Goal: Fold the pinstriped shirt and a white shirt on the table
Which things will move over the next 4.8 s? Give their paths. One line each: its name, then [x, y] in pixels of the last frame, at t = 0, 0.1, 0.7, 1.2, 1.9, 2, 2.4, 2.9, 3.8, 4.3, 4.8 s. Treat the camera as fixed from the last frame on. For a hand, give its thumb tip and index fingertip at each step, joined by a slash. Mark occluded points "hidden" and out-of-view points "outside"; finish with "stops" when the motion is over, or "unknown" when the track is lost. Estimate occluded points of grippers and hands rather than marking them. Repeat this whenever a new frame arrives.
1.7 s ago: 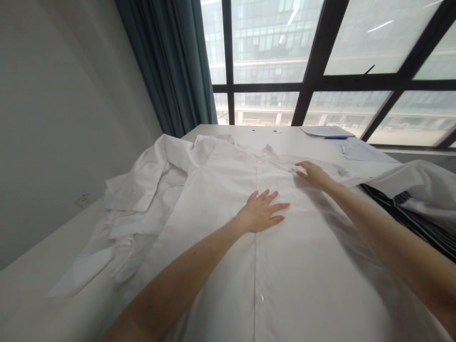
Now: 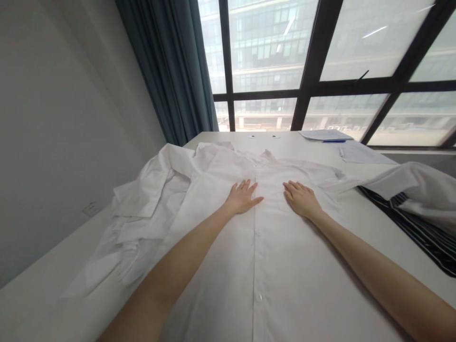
left hand: [262, 198]/[257, 185] [251, 189]/[249, 180] [221, 175]/[219, 169] [259, 196]/[257, 185] stops
right hand: [286, 191]/[284, 184] [286, 191]/[284, 184] [286, 191]/[284, 184] [279, 196]/[272, 189] [272, 205]/[262, 201] [270, 207]/[261, 200] [271, 208]/[259, 205] [272, 206]/[261, 202] [273, 202]/[266, 192] stops

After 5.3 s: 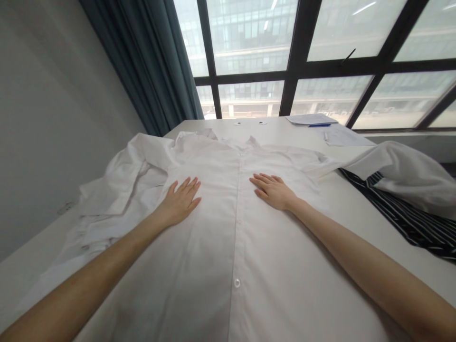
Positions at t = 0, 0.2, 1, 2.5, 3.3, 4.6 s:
left hand: [198, 196]/[201, 183] [221, 188]/[219, 176] [243, 193]/[240, 179] [138, 166]/[119, 161] [185, 164]/[190, 150] [183, 170]/[189, 155]
right hand: [255, 190]/[249, 180] [257, 188]/[251, 180] [253, 175]/[251, 167] [271, 177]/[269, 172] [263, 178]/[257, 167] [298, 164]/[295, 154]

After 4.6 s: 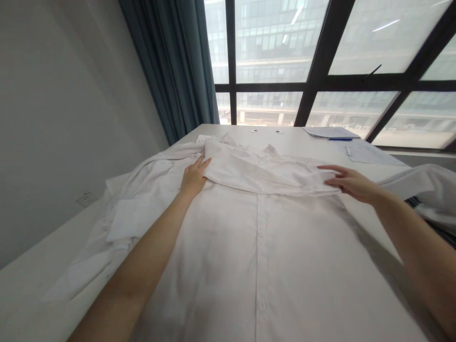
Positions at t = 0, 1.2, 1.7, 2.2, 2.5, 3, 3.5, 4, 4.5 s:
left hand: [203, 174]/[210, 159] [200, 170]/[203, 160] [196, 175]/[204, 167] [204, 169]/[204, 166] [228, 170]/[227, 163] [218, 150]/[215, 149] [231, 160]/[228, 155] [231, 170]/[228, 161] [208, 171]/[208, 164]
right hand: [325, 179]/[321, 168] [317, 197]/[318, 200] [328, 229]/[329, 231] [282, 216]/[275, 212] [281, 217]/[272, 208] [281, 217]/[272, 207] [275, 230]/[261, 220] [277, 252]/[260, 230] [280, 222]/[268, 215]

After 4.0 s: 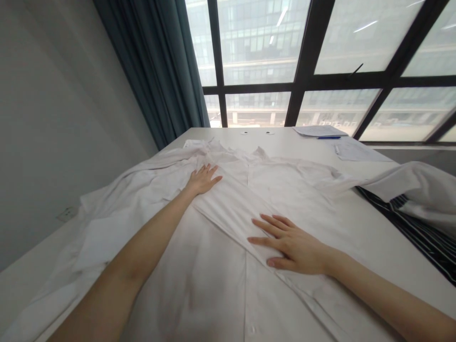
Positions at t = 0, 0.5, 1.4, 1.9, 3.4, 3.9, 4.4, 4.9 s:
left hand: [220, 176]/[217, 167] [195, 179]/[195, 172] [246, 233]/[253, 217] [261, 227]/[259, 228] [242, 217]/[244, 197] [216, 192]/[214, 179] [192, 176]/[189, 172] [188, 174]/[191, 173]
right hand: [268, 265]/[249, 241] [270, 232]/[258, 224] [276, 225]/[274, 227] [283, 242]/[282, 247] [281, 243]/[265, 231] stops

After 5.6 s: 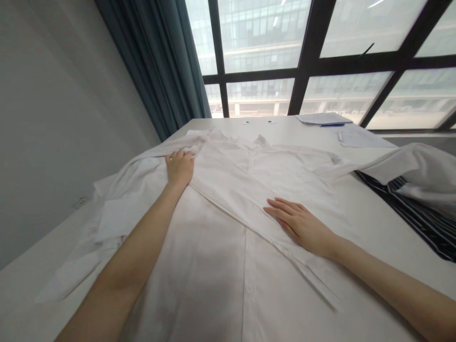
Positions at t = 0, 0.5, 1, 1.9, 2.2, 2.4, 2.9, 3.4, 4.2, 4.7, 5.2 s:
left hand: [196, 160]/[197, 157] [225, 171]/[221, 159] [220, 159]/[214, 150] [241, 200]/[242, 185] [245, 205]/[252, 195] [244, 206]/[250, 192] [223, 188]/[225, 176] [222, 188]/[225, 176] [222, 188]/[225, 177] [221, 187]/[225, 178] [260, 222]/[289, 224]
right hand: [278, 221]/[264, 211] [278, 221]/[264, 210] [278, 222]/[263, 211] [271, 236]/[260, 214] [282, 210]/[269, 211] [287, 207]/[277, 200] [323, 179]/[316, 178] [426, 171]/[435, 168] [325, 249]/[311, 237] [308, 198]/[305, 200] [318, 187]/[311, 180]

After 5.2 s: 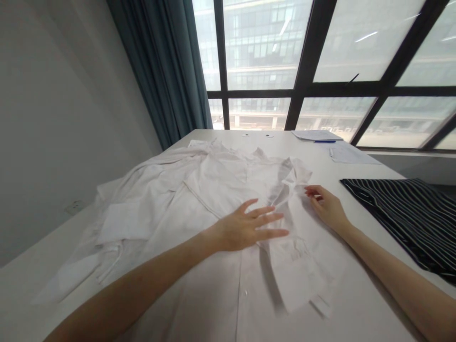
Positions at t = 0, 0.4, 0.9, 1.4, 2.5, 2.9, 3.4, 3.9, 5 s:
left hand: [257, 229]/[283, 231] [278, 238]/[284, 233] [197, 212]/[191, 199] [209, 227]/[218, 209] [197, 212]/[200, 211] [192, 204]/[193, 207] [204, 218]/[212, 209] [227, 245]/[233, 228] [213, 218]/[216, 213]
right hand: [311, 198]/[305, 192] [307, 201]/[297, 190] [307, 200]/[298, 195] [308, 200]/[299, 196] [305, 202]/[296, 197] [309, 199]/[301, 189] [317, 195]/[311, 186] [311, 199]/[304, 189] [310, 201]/[304, 201]

